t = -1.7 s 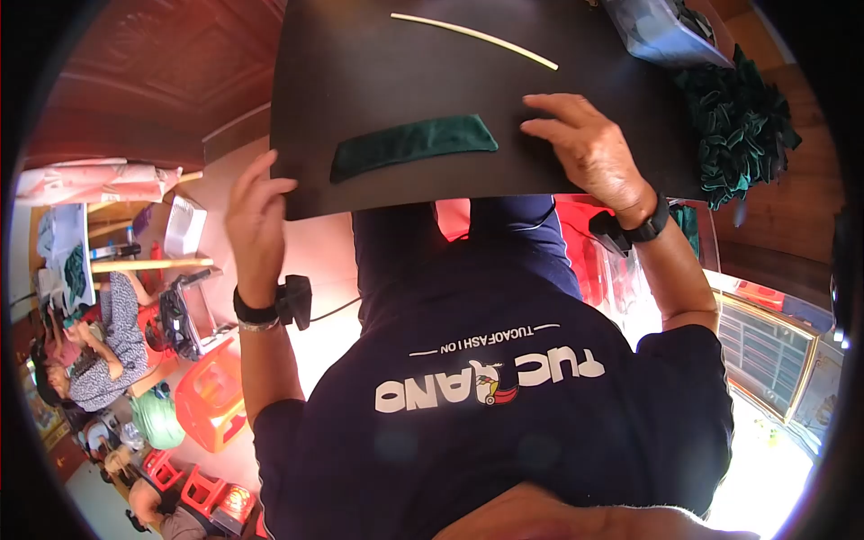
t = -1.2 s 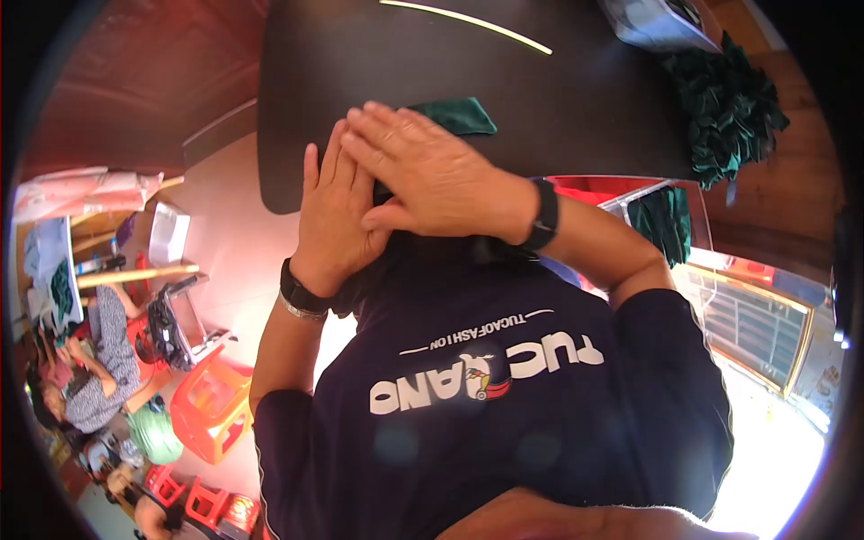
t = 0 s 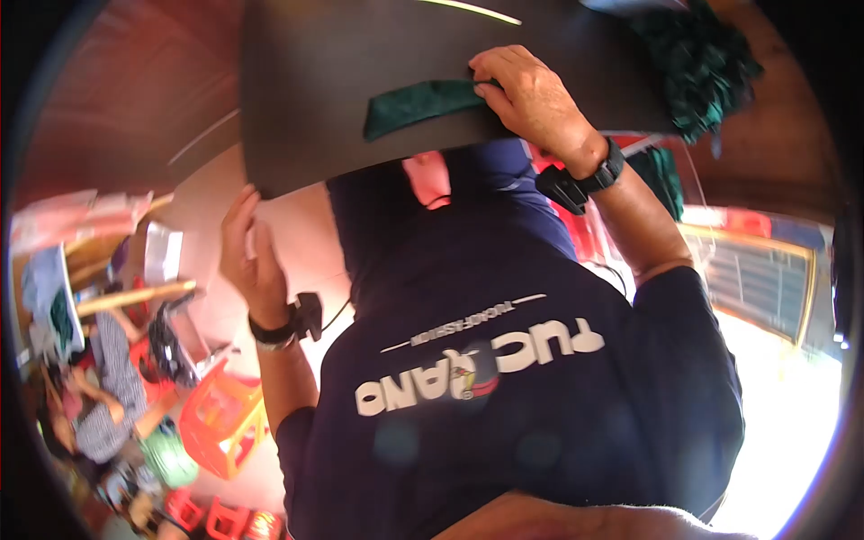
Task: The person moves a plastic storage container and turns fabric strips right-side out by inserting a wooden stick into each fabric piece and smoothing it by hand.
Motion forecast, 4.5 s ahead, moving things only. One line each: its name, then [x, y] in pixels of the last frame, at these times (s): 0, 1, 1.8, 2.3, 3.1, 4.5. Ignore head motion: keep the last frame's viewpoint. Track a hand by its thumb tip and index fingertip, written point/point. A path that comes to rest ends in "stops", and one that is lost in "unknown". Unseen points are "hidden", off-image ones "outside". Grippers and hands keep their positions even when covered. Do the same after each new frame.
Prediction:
dark green velvet strip: [435, 100] [674, 183] hidden hidden hidden hidden
left hand: [258, 223]/[252, 196] [244, 187]/[246, 171] [256, 228]/[253, 206] [253, 232]/[247, 206] [278, 89]/[290, 61] outside
right hand: [479, 85]/[479, 71] [677, 191]/[684, 185] unknown

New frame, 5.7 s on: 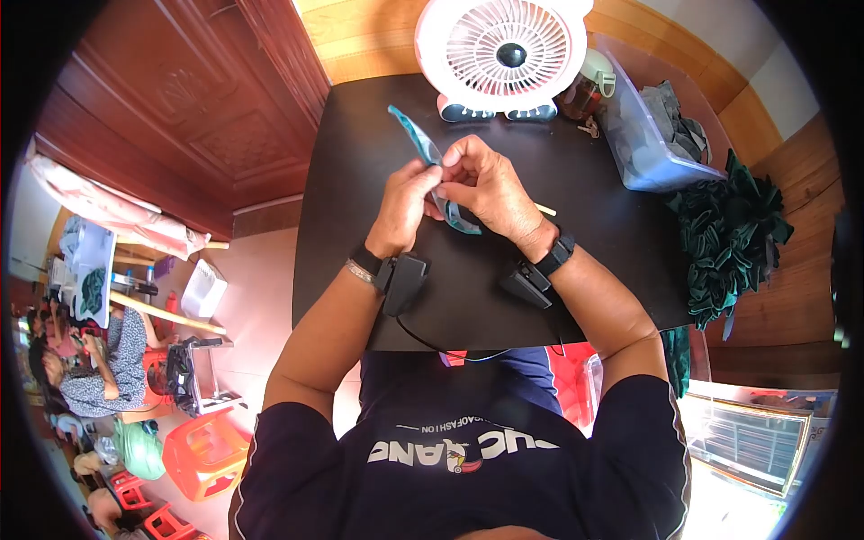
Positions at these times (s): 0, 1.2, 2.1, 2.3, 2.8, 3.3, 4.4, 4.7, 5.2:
grey inside-out fabric strip with green edges: [435, 169] [442, 181] [444, 181] [446, 181] [431, 183] [445, 185] [442, 178] [445, 172] [444, 180]
left hand: [434, 168]/[444, 174] [440, 173]/[440, 178] [447, 178]/[446, 181] [448, 178]/[452, 182] [418, 172]/[420, 181] [451, 181]/[453, 183] [436, 175]/[435, 182] [437, 171]/[438, 178] [443, 178]/[439, 183]
right hand: [441, 189]/[450, 167] [447, 182]/[443, 184] [450, 176]/[445, 179] [454, 177]/[450, 181] [445, 186]/[447, 183] [451, 188]/[448, 189] [449, 177]/[449, 182] [451, 173]/[451, 177] [453, 184]/[452, 186]

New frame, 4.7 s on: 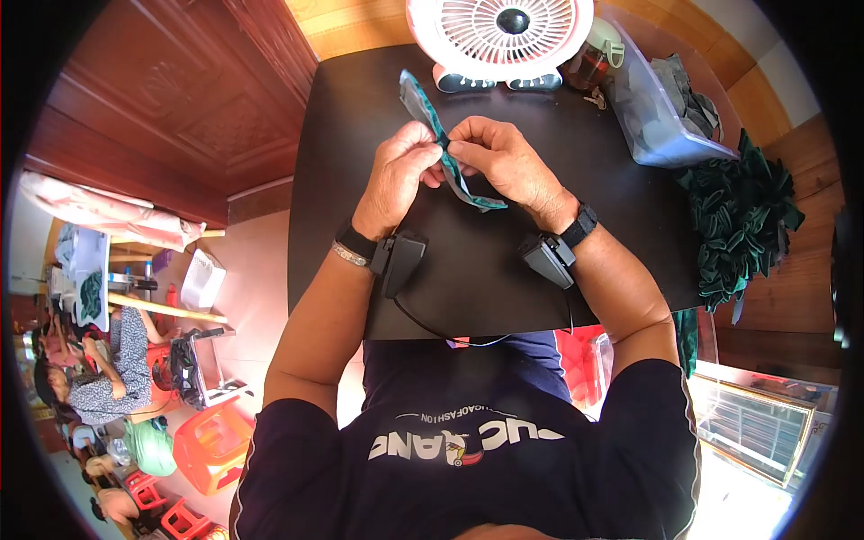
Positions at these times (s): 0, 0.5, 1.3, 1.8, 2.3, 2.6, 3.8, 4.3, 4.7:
thin wooden stick: [542, 183] [542, 183] [542, 183] [542, 183] [542, 183] [542, 183] [474, 156] [482, 158] [475, 156]
grey inside-out fabric strip with green edges: [444, 146] [444, 155] [434, 156] [438, 170] [438, 161] [428, 150] [438, 177] [457, 179] [445, 189]
left hand: [436, 145]/[437, 153] [442, 153]/[439, 159] [423, 151]/[421, 142] [418, 158]/[429, 156] [422, 152]/[435, 144] [415, 149]/[427, 136] [431, 150]/[452, 133] [442, 154]/[452, 146] [439, 158]/[433, 155]
right hand: [452, 148]/[451, 151] [454, 160]/[452, 161] [443, 159]/[445, 160] [446, 161]/[452, 157] [453, 149]/[456, 142] [443, 154]/[442, 145] [457, 155]/[462, 147] [464, 147]/[470, 138] [456, 151]/[463, 144]

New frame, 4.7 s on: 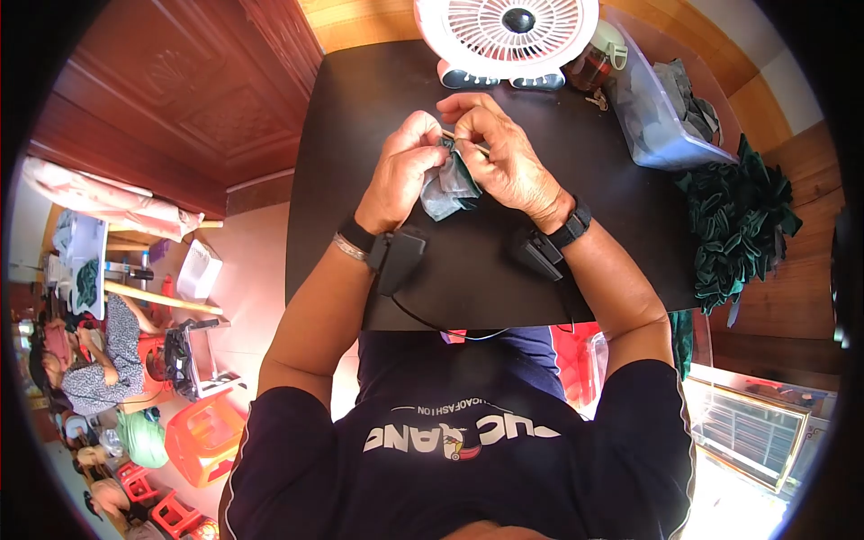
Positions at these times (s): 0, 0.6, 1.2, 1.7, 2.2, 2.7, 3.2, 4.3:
thin wooden stick: [478, 147] [476, 145] [474, 143] [455, 123] [451, 130] hidden hidden [427, 135]
grey inside-out fabric strip with green edges: [447, 181] [440, 180] [439, 167] [394, 138] [404, 140] [427, 148] [416, 138] [397, 131]
left hand: [442, 150]/[436, 147] [432, 149]/[435, 147] [419, 128]/[420, 125] [370, 105]/[369, 103] [384, 109]/[384, 105] [411, 119]/[410, 115] [394, 105]/[417, 113] [364, 104]/[389, 111]
right hand: [459, 143]/[466, 137] [447, 148]/[452, 143] [464, 126]/[467, 116] [468, 128]/[473, 125] [460, 142]/[443, 125] [459, 150]/[429, 114] [449, 143]/[426, 115] [441, 146]/[452, 150]

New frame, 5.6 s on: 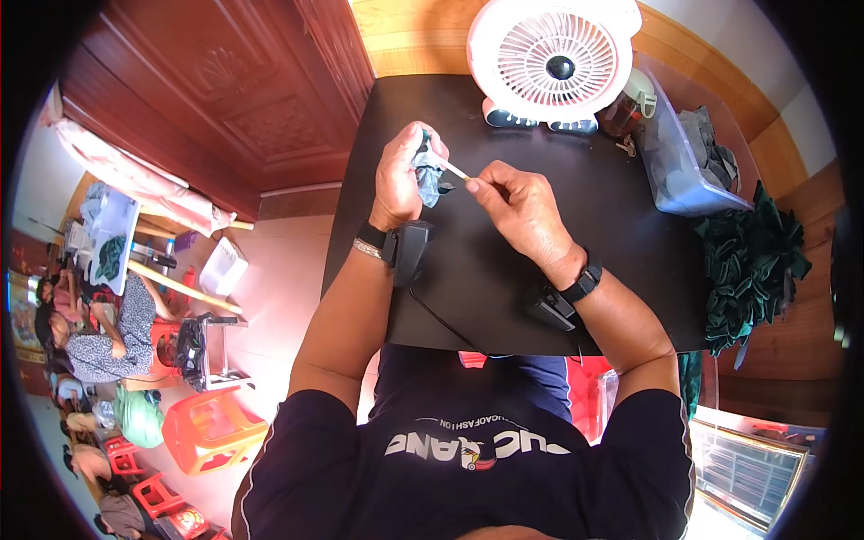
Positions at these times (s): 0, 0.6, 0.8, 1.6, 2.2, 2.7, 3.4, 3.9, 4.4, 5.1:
thin wooden stick: [464, 177] [471, 174] [465, 173] [494, 213] [464, 176] [487, 204] [468, 179] [475, 176] [469, 178] [460, 181]
grey inside-out fabric strip with green edges: [428, 169] [449, 175] [438, 170] [447, 171] [429, 168] [440, 164] [446, 161] [451, 152] [445, 148] [441, 168]
left hand: [410, 124]/[436, 141] [432, 129]/[466, 151] [413, 128]/[454, 137] [451, 153]/[463, 155] [410, 126]/[435, 136] [435, 135]/[459, 148] [459, 161]/[465, 147] [461, 156]/[475, 144] [432, 140]/[455, 139] [421, 135]/[446, 147]
right hand: [474, 186]/[487, 195] [472, 182]/[479, 201] [470, 181]/[483, 192] [472, 177]/[475, 203] [474, 183]/[484, 195] [471, 181]/[476, 203] [472, 188]/[463, 164] [479, 184]/[466, 147] [480, 194]/[458, 156] [470, 192]/[467, 181]

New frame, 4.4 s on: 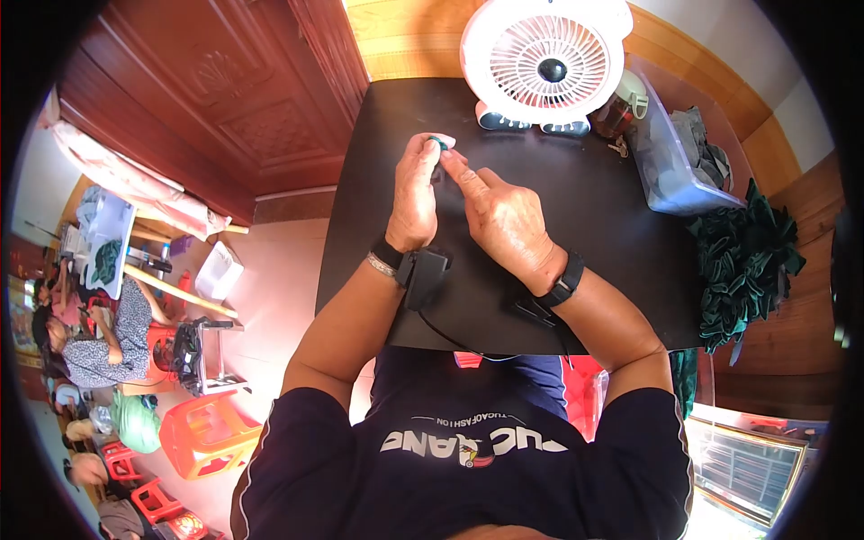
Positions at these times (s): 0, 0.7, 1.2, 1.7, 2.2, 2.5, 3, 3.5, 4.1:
grey inside-out fabric strip with green edges: [439, 151] [435, 171] [441, 168] [431, 178] [434, 176] [443, 178] [427, 175] [432, 179] [448, 176]
left hand: [425, 144]/[448, 142] [414, 139]/[439, 150] [422, 143]/[451, 149] [404, 138]/[431, 143] [413, 140]/[439, 153] [439, 152]/[452, 159] [404, 136]/[431, 143] [414, 139]/[439, 150] [430, 142]/[458, 152]
right hand: [473, 196]/[451, 159] [463, 195]/[460, 184] [461, 192]/[461, 181] [462, 192]/[462, 183] [462, 194]/[462, 186] [466, 192]/[467, 184] [467, 192]/[465, 178] [466, 194]/[457, 182] [468, 182]/[464, 167]

